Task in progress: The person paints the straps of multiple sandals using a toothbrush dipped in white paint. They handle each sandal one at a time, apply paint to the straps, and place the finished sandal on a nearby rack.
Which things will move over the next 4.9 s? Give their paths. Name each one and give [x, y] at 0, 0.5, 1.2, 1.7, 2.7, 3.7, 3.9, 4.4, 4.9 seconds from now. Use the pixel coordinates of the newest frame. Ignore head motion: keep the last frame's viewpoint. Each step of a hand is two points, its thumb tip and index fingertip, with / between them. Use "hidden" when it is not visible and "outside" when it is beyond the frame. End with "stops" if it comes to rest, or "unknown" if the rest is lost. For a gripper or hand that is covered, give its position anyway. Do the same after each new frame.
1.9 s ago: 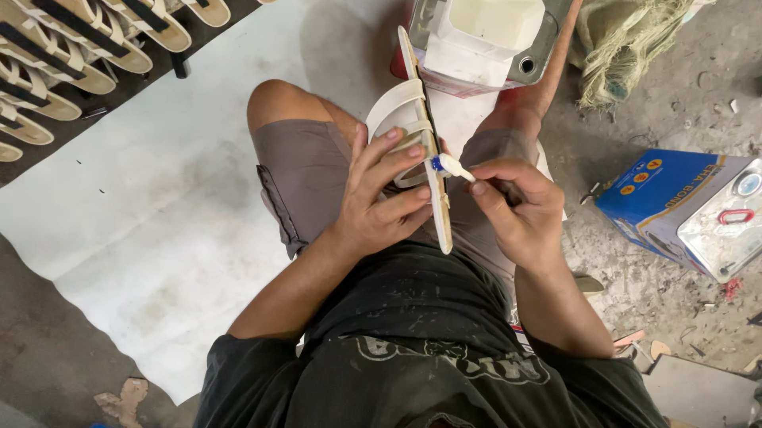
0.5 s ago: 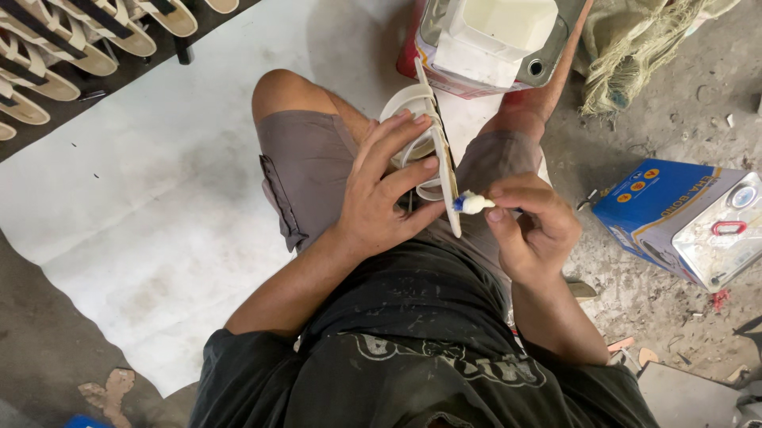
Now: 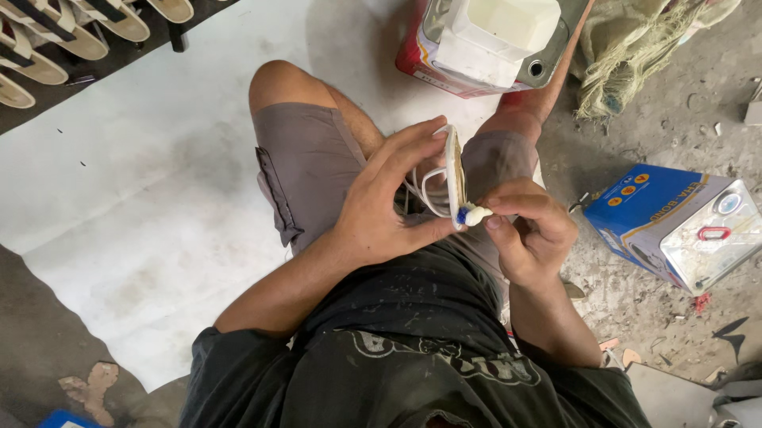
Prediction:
white strappy sandal: [448, 178] [458, 185] [454, 201] [445, 202] [428, 223] [402, 173] [427, 184] [438, 195] [441, 201]
blue and white toothbrush: [500, 215] [505, 203] [510, 190] [499, 204] [491, 169] [610, 65] [507, 139] [490, 193] [496, 186]
left hand: [458, 227]/[440, 138] [461, 249]/[446, 141] [439, 211]/[456, 133] [423, 186]/[444, 118] [386, 160]/[438, 145] [370, 135]/[390, 114] [404, 152]/[407, 106] [419, 167]/[418, 115] [427, 183]/[427, 125]
right hand: [489, 214]/[496, 204] [497, 203]/[508, 194] [502, 191]/[514, 184] [493, 203]/[504, 197] [493, 174]/[497, 164] [562, 61]/[560, 56] [511, 140]/[513, 127] [488, 191]/[493, 184] [501, 187]/[504, 177]

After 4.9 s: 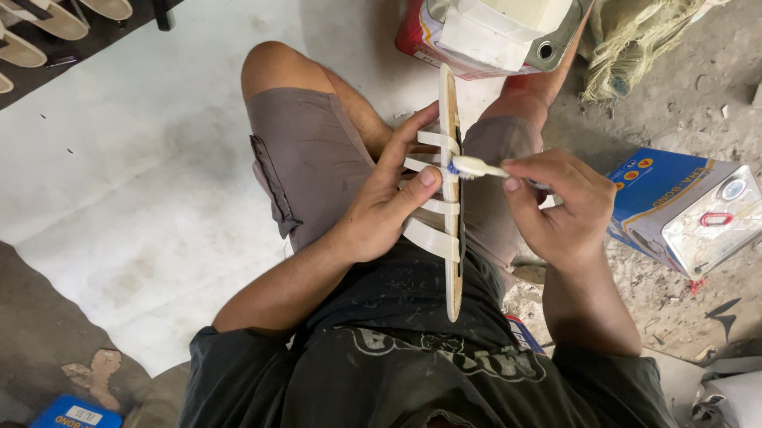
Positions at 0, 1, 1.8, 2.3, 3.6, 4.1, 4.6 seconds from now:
white strappy sandal: [446, 190] [440, 183] [449, 193] [432, 157] [425, 142] [421, 137] [423, 133]
blue and white toothbrush: [505, 174] [504, 206] [551, 77] outside [512, 212] [514, 215] [536, 244]
left hand: [432, 172]/[432, 108] [420, 164]/[412, 102] [410, 155]/[446, 113] [399, 139]/[439, 119] [435, 182]/[377, 68] [426, 179]/[371, 71] [418, 153]/[379, 72]
right hand: [510, 174]/[513, 165] [510, 202]/[513, 194] [552, 77]/[551, 70] outside [515, 207]/[520, 200] [516, 211]/[521, 201] [515, 251]/[534, 224]

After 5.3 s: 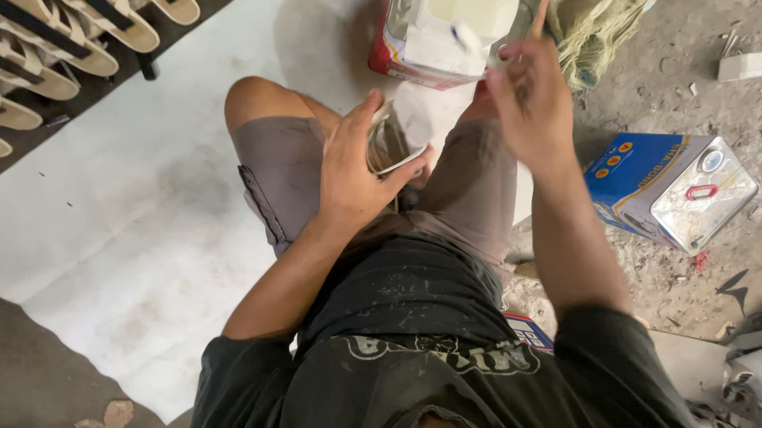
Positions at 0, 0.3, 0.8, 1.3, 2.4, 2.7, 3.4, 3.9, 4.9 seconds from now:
white strappy sandal: [395, 137] [384, 141] [388, 131] [396, 137] [423, 190] [411, 200] [408, 200] [404, 187] [370, 152]
blue and white toothbrush: [491, 62] outside [484, 105] [455, 192] [474, 153] [471, 161] [474, 173] [470, 190] [549, 53]
left hand: [418, 160]/[374, 95] [401, 164]/[367, 104] [393, 164]/[377, 151] [402, 172]/[393, 164] [419, 198]/[415, 123] [409, 189]/[402, 110] [404, 183]/[395, 104] [400, 177]/[385, 104] [364, 163]/[371, 160]
right hand: [492, 72]/[507, 55] outside [495, 105]/[482, 98] [453, 195]/[453, 182] [471, 159]/[479, 145] [469, 164]/[476, 153] [476, 175]/[480, 168] [467, 190]/[470, 186] [526, 52]/[525, 47]

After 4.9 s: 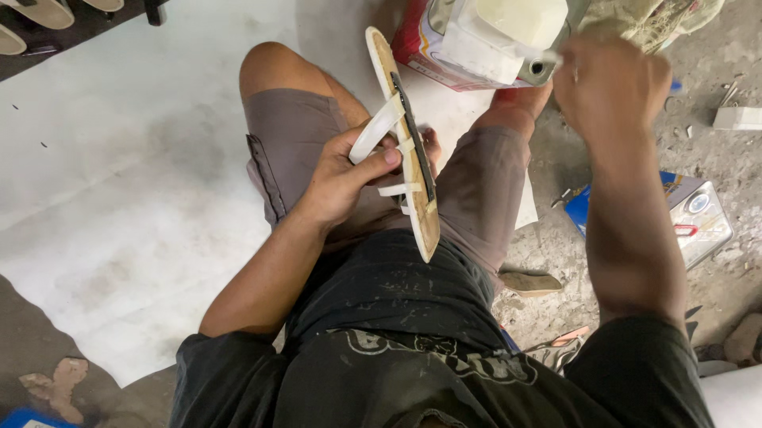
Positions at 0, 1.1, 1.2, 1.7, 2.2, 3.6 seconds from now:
white strappy sandal: [402, 145] [440, 165] [437, 161] [431, 156] [436, 158] [579, 117]
blue and white toothbrush: [595, 69] [497, 187] [493, 193] [494, 213] [495, 171] [700, 47]
left hand: [395, 155]/[402, 153] [436, 207]/[435, 192] [434, 202]/[432, 188] [429, 193]/[426, 177] [428, 188]/[425, 154] [511, 148]/[566, 47]
right hand: [572, 64]/[572, 59] [500, 185]/[504, 178] [495, 191]/[499, 185] [493, 213]/[496, 207] [501, 181]/[492, 173] [633, 96]/[648, 91]

